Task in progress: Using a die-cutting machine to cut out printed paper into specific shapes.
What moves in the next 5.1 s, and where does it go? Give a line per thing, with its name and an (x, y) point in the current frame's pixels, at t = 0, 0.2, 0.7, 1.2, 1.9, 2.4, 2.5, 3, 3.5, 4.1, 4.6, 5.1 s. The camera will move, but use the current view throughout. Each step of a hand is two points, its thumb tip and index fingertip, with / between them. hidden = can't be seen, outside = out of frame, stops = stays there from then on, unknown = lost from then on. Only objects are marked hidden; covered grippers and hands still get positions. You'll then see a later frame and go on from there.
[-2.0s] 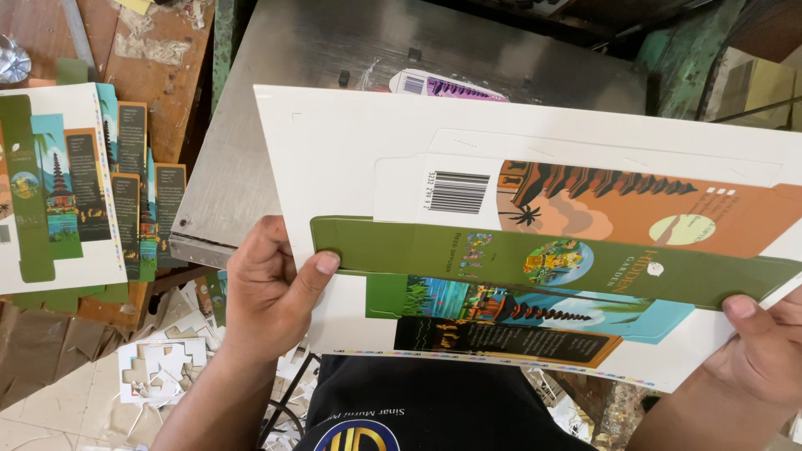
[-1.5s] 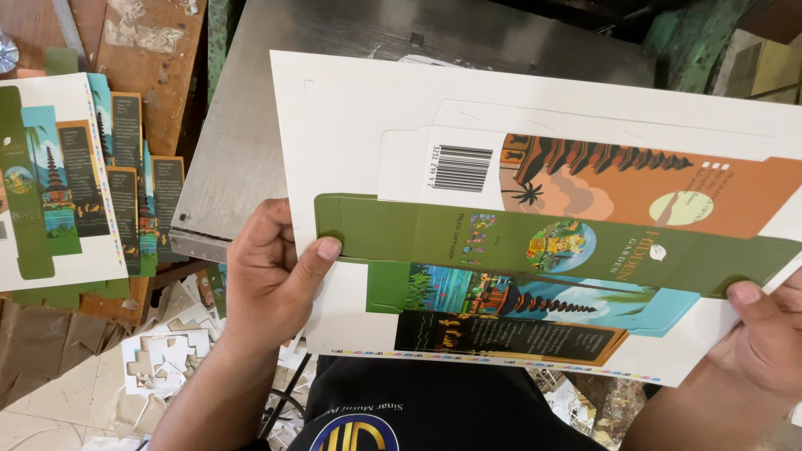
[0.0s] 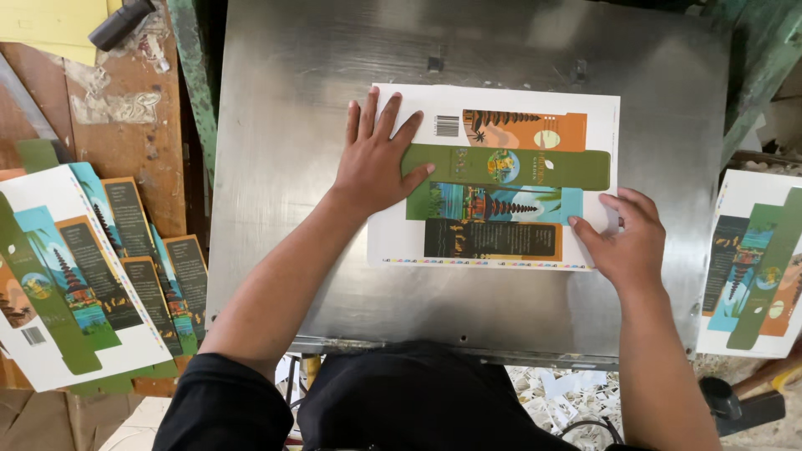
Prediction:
printed carton sheet: (496, 175) (489, 160) (481, 154) (481, 153) (484, 139) (491, 135) (489, 135) (493, 134) (494, 129) stops
left hand: (435, 173)/(420, 122) (430, 152)/(417, 101) (418, 150)/(406, 98) (418, 146)/(407, 93) (433, 60)/(431, 63) (423, 52)/(432, 52) (419, 57)/(415, 53) (430, 56)/(439, 62) (423, 96)/(436, 82) (435, 55)/(433, 57) (422, 57)/(430, 62) (410, 69)/(409, 55)
right hand: (577, 228)/(603, 204) (568, 219)/(594, 196) (535, 185)/(564, 151) (505, 129)/(543, 92) (426, 125)/(446, 83) (421, 124)/(448, 81) (421, 125)/(448, 82) (422, 126)/(449, 81) (423, 123)/(441, 68) (419, 128)/(440, 78) stops

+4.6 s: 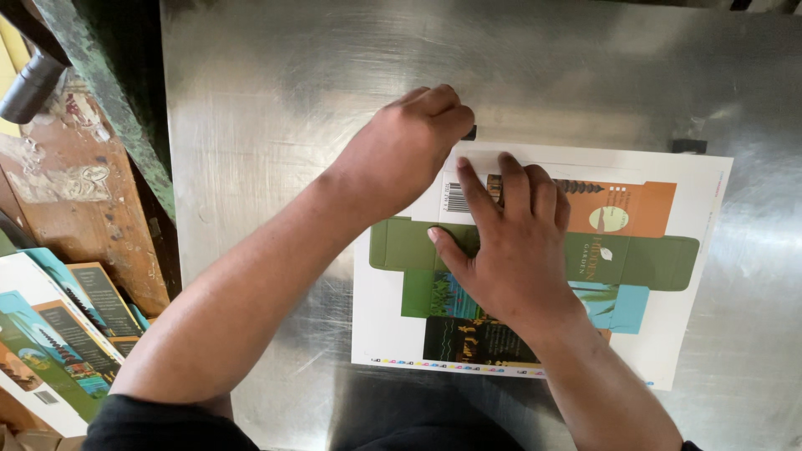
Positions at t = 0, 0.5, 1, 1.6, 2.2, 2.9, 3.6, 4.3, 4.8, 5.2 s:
printed carton sheet: (536, 257) (531, 262) (526, 271) (523, 272) (548, 343) (548, 435) outside (72, 427) (74, 430) (77, 434)
left hand: (438, 141)/(450, 147) (420, 170)/(419, 147) (438, 169)/(439, 143) (454, 135)/(455, 137) (425, 163)/(394, 136) (484, 441)/(471, 374) outside (179, 394)/(138, 402) unknown
right hand: (435, 238)/(465, 171) (434, 238)/(463, 173) (432, 236)/(467, 168) (431, 233)/(464, 172) (437, 242)/(478, 173) (719, 361)/(757, 347) (746, 344)/(758, 343) (717, 429)/(748, 412) (744, 399)/(779, 398) (775, 422)/(779, 412)

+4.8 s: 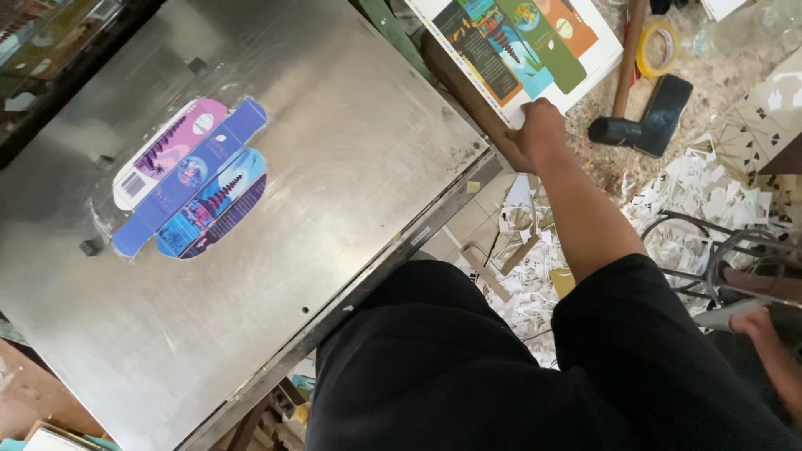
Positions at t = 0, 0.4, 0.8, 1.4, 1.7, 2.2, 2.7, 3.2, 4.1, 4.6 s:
printed carton sheet / box blank: (520, 31) (517, 27) (386, 14) (206, 183) (208, 179) (212, 180) (135, 133) (135, 133) (135, 133) (214, 180)
yellow-handled machine lever: (298, 406) (298, 406) (303, 410) (311, 417) (288, 422) (323, 407) (280, 385) (248, 361) outside outside
right hand: (511, 133)/(526, 110) (522, 125)/(526, 117) (495, 117)/(485, 93) (325, 187)/(300, 169) (328, 185)/(302, 167) (324, 187)/(300, 168) (282, 206)/(248, 149) (442, 254)/(434, 232) (229, 129)/(218, 90) (263, 123)/(271, 108)

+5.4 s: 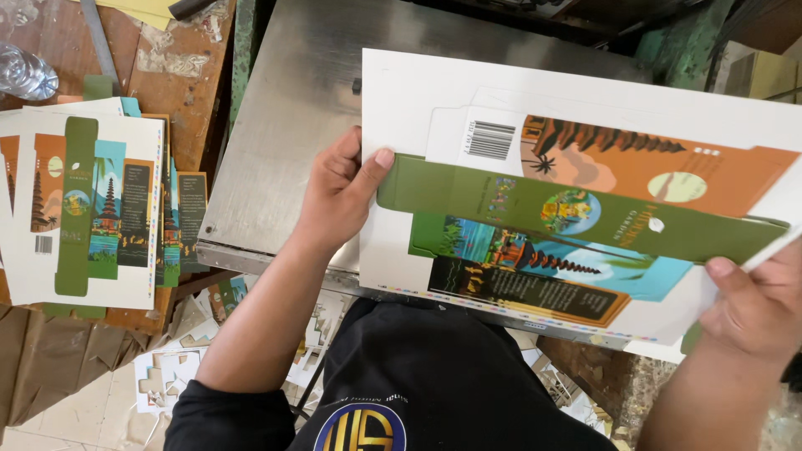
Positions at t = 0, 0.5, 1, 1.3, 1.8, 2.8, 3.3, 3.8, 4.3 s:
printed carton sheet / box blank: (558, 210) (543, 232) (530, 236) (537, 240) (525, 242) (452, 210) (422, 198) (412, 176) (395, 133)
white paper offcut frame: hidden hidden hidden hidden hidden (456, 114) (427, 113) (412, 61) (369, 278)
left hand: (387, 159)/(400, 143) (380, 179)/(399, 172) (382, 194)/(396, 174) (393, 207)/(416, 187) (440, 204)/(463, 176) (338, 194)/(324, 187) (286, 184)/(273, 182) (256, 182)/(243, 181) (235, 182)/(224, 179)
right hand: (718, 268)/(741, 206) (719, 274)/(731, 211) (675, 259)/(675, 212) (690, 217)/(719, 166) (555, 196)/(523, 191) (569, 182)/(570, 204) (586, 187)/(559, 174) (570, 174)/(552, 173) (516, 235)/(547, 186)

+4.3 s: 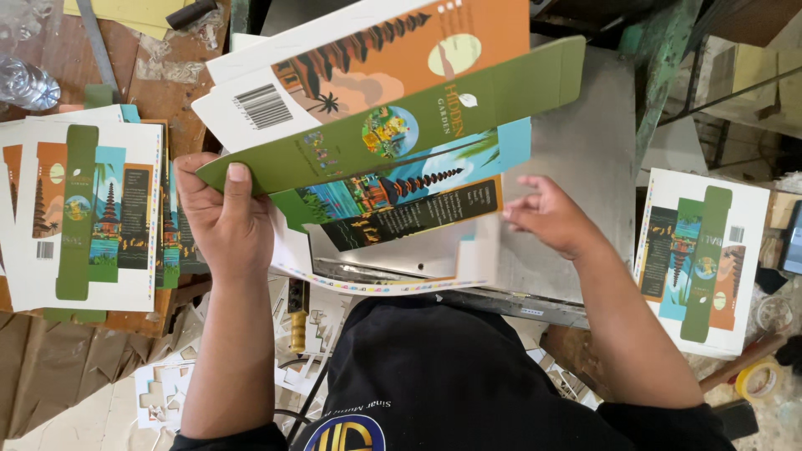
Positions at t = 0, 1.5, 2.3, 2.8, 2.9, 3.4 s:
printed carton sheet / box blank: (386, 133) (486, 134) (510, 187) (520, 188) (519, 191) (515, 200)
white paper offcut frame: (363, 269) outside hidden hidden hidden hidden
left hand: (231, 178)/(221, 175) outside (338, 273)/(353, 256) (353, 271)/(368, 263) (350, 265)/(364, 254) (332, 246)/(351, 222)
right hand: (507, 226)/(534, 178) (567, 171)/(553, 129) (619, 166)/(601, 133) (619, 180)/(606, 147) (621, 186)/(611, 155) (642, 217)/(643, 175)

